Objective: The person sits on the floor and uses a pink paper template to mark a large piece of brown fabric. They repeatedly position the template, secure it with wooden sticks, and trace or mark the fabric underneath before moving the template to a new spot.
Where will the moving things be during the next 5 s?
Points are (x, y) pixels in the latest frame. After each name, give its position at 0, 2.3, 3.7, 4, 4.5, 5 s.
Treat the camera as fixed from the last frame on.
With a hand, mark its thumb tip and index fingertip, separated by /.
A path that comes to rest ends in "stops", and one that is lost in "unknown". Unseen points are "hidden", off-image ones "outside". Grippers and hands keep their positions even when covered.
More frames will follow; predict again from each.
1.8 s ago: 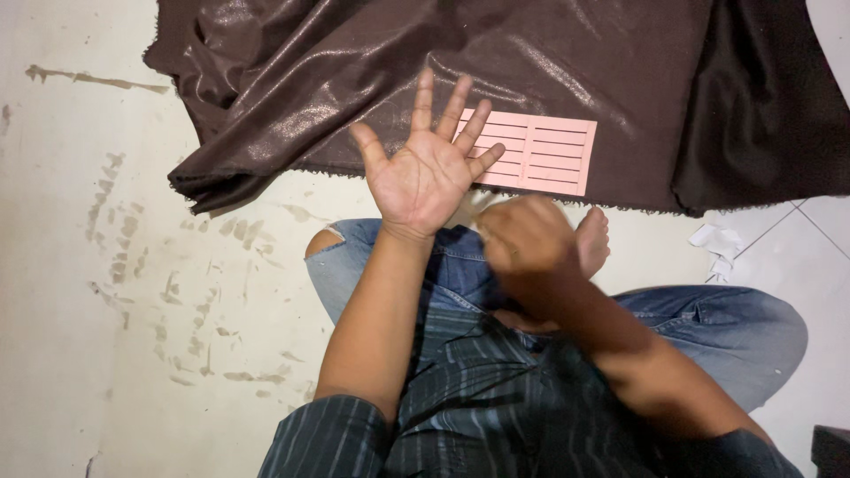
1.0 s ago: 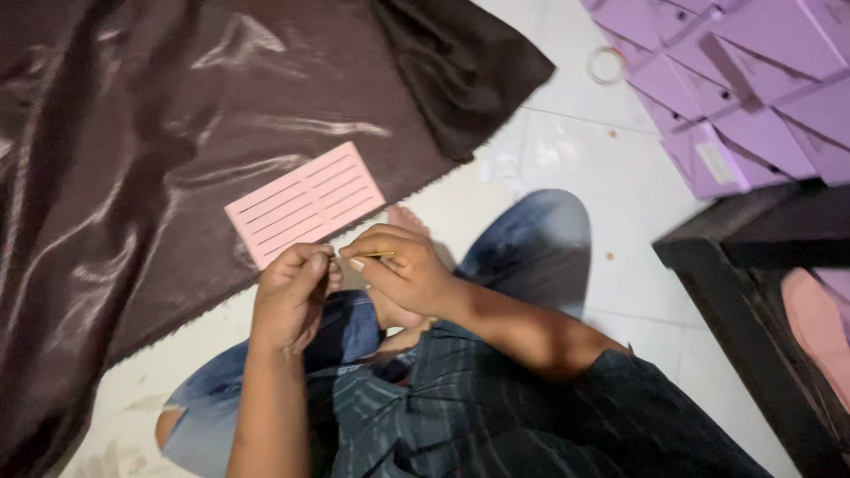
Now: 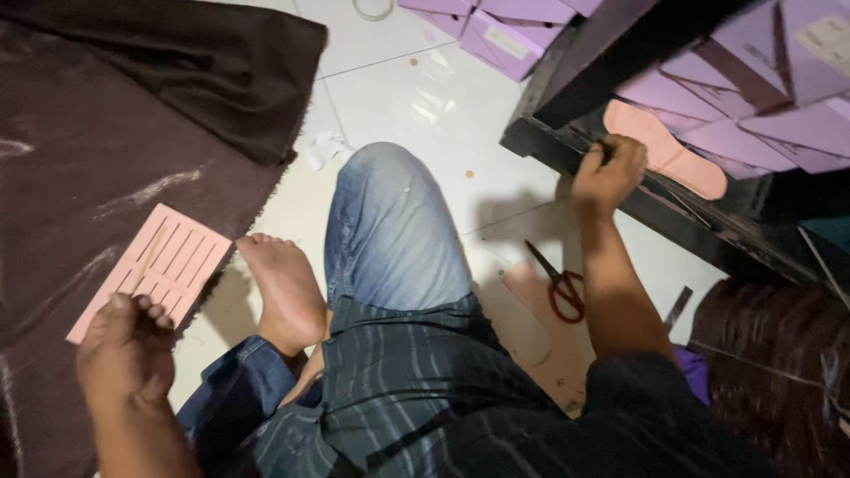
thin yellow marking stick: (150, 256) hidden (288, 214) stops
thin yellow marking stick: hidden hidden (188, 279) (189, 268) (215, 340) (195, 319)
left hand: (116, 294)/(134, 305) (266, 264)/(274, 261) (146, 327)/(141, 325) (17, 389)/(45, 314) outside/(51, 294) outside/(37, 307)
right hand: (595, 148)/(602, 143) (455, 152)/(453, 147) (182, 289)/(174, 298) (172, 294)/(172, 299) (201, 360)/(182, 361) (184, 347)/(176, 341)

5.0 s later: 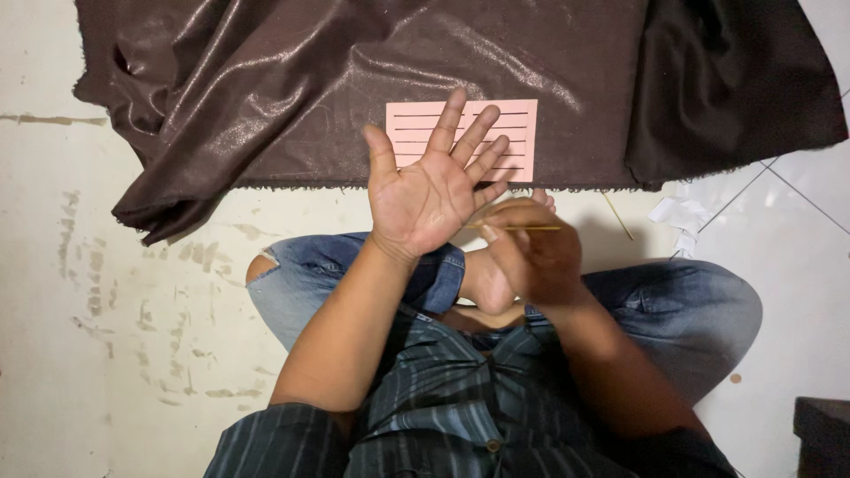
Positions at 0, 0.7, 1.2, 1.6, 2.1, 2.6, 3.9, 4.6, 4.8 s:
thin yellow marking stick: (518, 227) (483, 173) (425, 135) (429, 136) (421, 142) (422, 170) (428, 141) (432, 148) (476, 150)
left hand: (362, 129)/(462, 93) (483, 210)/(471, 168) (514, 227)/(500, 182) (512, 233)/(500, 207) (521, 233)/(505, 202) (524, 236)/(517, 218) (507, 229)/(501, 202) (501, 224)/(501, 198) (500, 228)/(499, 184)
right hand: (488, 231)/(491, 223) (492, 175)/(491, 167) (426, 141)/(429, 137) (428, 138)/(431, 135) (422, 148)/(422, 145) (427, 168)/(425, 165) (427, 140)/(430, 138) (438, 149)/(439, 147) (478, 148)/(480, 144)

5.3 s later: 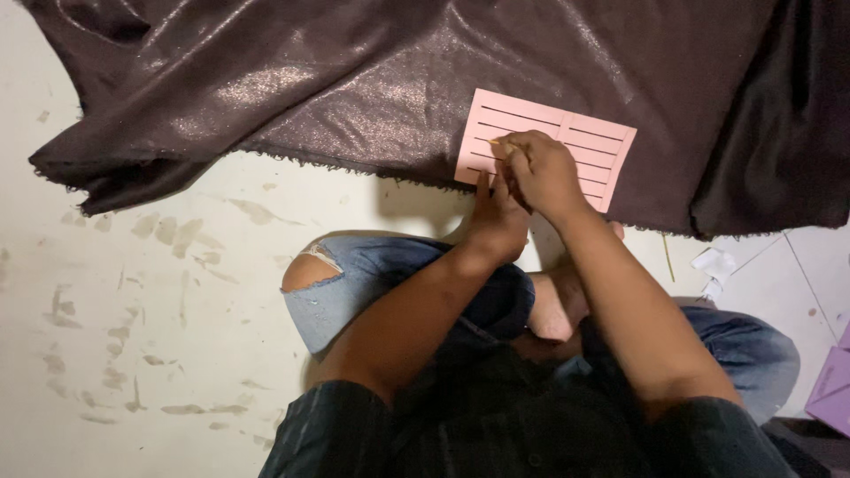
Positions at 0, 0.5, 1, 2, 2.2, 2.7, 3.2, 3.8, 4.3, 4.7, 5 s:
thin yellow marking stick: (501, 142) (582, 160) (612, 168) (622, 174) (618, 173) (611, 181) (613, 188) (605, 193) (601, 194) (595, 202) (575, 201)
left hand: (522, 230)/(530, 184) (526, 233)/(538, 180) (529, 231)/(539, 183) (514, 219)/(549, 178) (514, 213)/(555, 177) (514, 217)/(557, 177) (517, 228)/(559, 181) (516, 230)/(549, 184) (511, 227)/(541, 182) (503, 222)/(529, 185) (500, 221)/(530, 186)
right hand: (516, 148)/(512, 142) (592, 155)/(582, 156) (608, 165)/(608, 164) (626, 174)/(621, 171) (622, 174)/(616, 171) (614, 183)/(606, 179) (613, 191)/(607, 186) (611, 190)/(602, 187) (605, 190)/(597, 187) (596, 202)/(591, 197) (578, 204)/(573, 197)

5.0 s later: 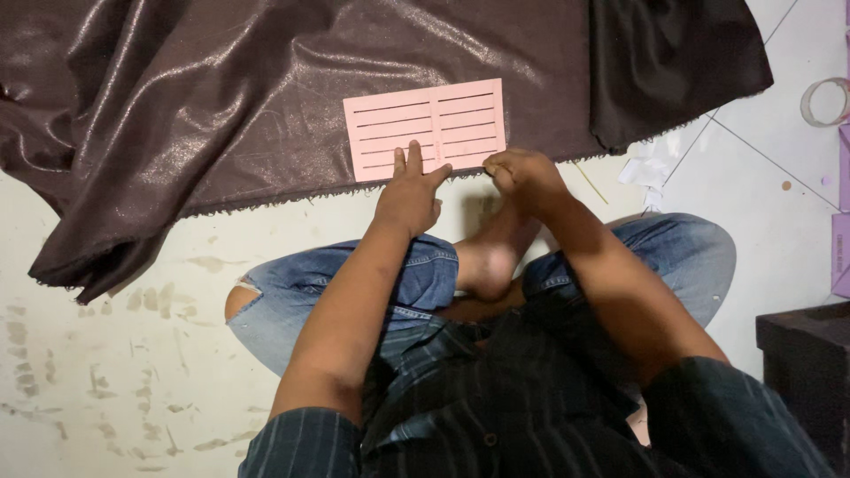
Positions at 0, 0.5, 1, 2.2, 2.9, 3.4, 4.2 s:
thin yellow marking stick: (494, 165) (486, 168) (468, 171) (425, 178) (387, 188) (373, 192) (380, 192)
left hand: (433, 207)/(450, 166) (431, 204)/(450, 165) (401, 185)/(416, 163) (394, 117)/(415, 153) (388, 116)/(415, 152) (386, 114)/(415, 150) (391, 119)/(417, 151)
right hand: (496, 167)/(493, 162) (492, 175)/(486, 168) (479, 186)/(470, 174) (422, 182)/(419, 176) (390, 192)/(384, 189) (383, 194)/(375, 191) (394, 196)/(386, 189)

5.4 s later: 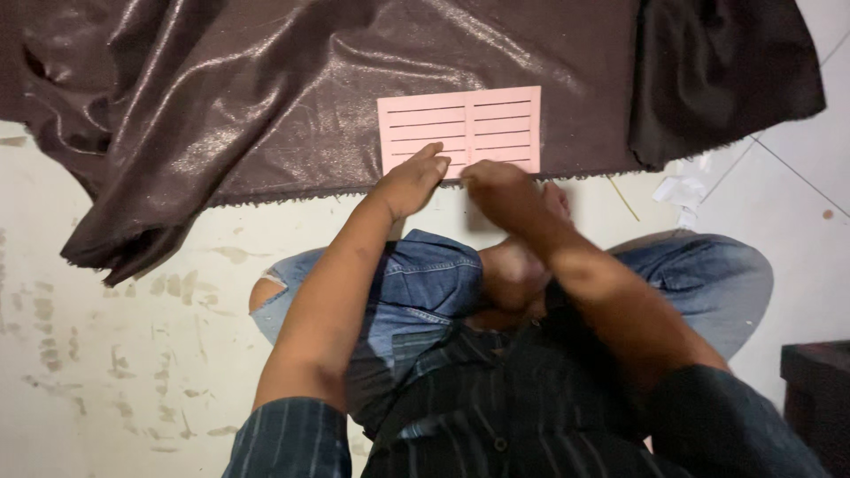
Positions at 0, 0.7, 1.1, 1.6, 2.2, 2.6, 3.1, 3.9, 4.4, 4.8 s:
thin yellow marking stick: (466, 178) (551, 143) (543, 154) (486, 160) (522, 152) (543, 141) (482, 151) (536, 133) (485, 139) (516, 131)
left hand: (442, 164)/(448, 157) (455, 192)/(459, 167) (458, 203)/(463, 171) (455, 206)/(468, 172) (456, 209)/(469, 173) (458, 218)/(470, 176) (458, 216)/(470, 177) (457, 193)/(468, 161) stops
right hand: (471, 182)/(466, 179) (554, 143)/(552, 138) (540, 155)/(537, 150) (495, 172)/(490, 164) (524, 164)/(522, 159) (551, 138)/(548, 136) (488, 161)/(484, 155) (539, 134)/(534, 131) (493, 143)/(490, 136) (513, 131)/(513, 129)

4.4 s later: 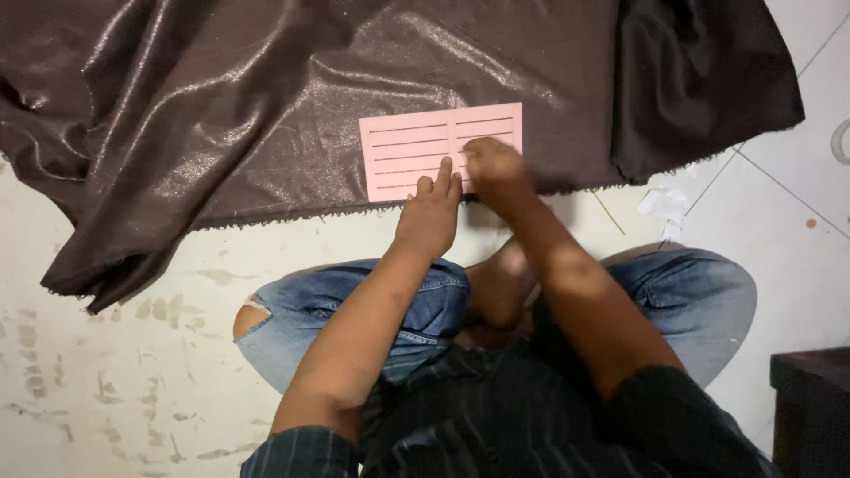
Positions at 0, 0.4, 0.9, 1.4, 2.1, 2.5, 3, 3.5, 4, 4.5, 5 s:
thin yellow marking stick: (470, 151) (500, 144) (469, 171) (393, 182) (418, 179) (474, 157) (464, 163) (448, 164) (410, 166) (471, 148) (393, 164)
left hand: (442, 212)/(454, 174) (446, 212)/(458, 174) (454, 222)/(452, 190) (464, 221)/(459, 185) (467, 218)/(462, 182) (458, 223)/(466, 188) (458, 232)/(467, 191) (458, 238)/(465, 194) (461, 240)/(465, 203) (461, 240)/(464, 183) (461, 237)/(465, 197)
right hand: (478, 155)/(475, 148) (497, 143)/(498, 141) (468, 171)/(466, 170) (397, 189)/(396, 184) (421, 184)/(421, 180) (480, 154)/(479, 153) (461, 165)/(462, 161) (448, 172)/(449, 171) (417, 170)/(415, 170) (477, 145)/(473, 144) (404, 166)/(400, 162)

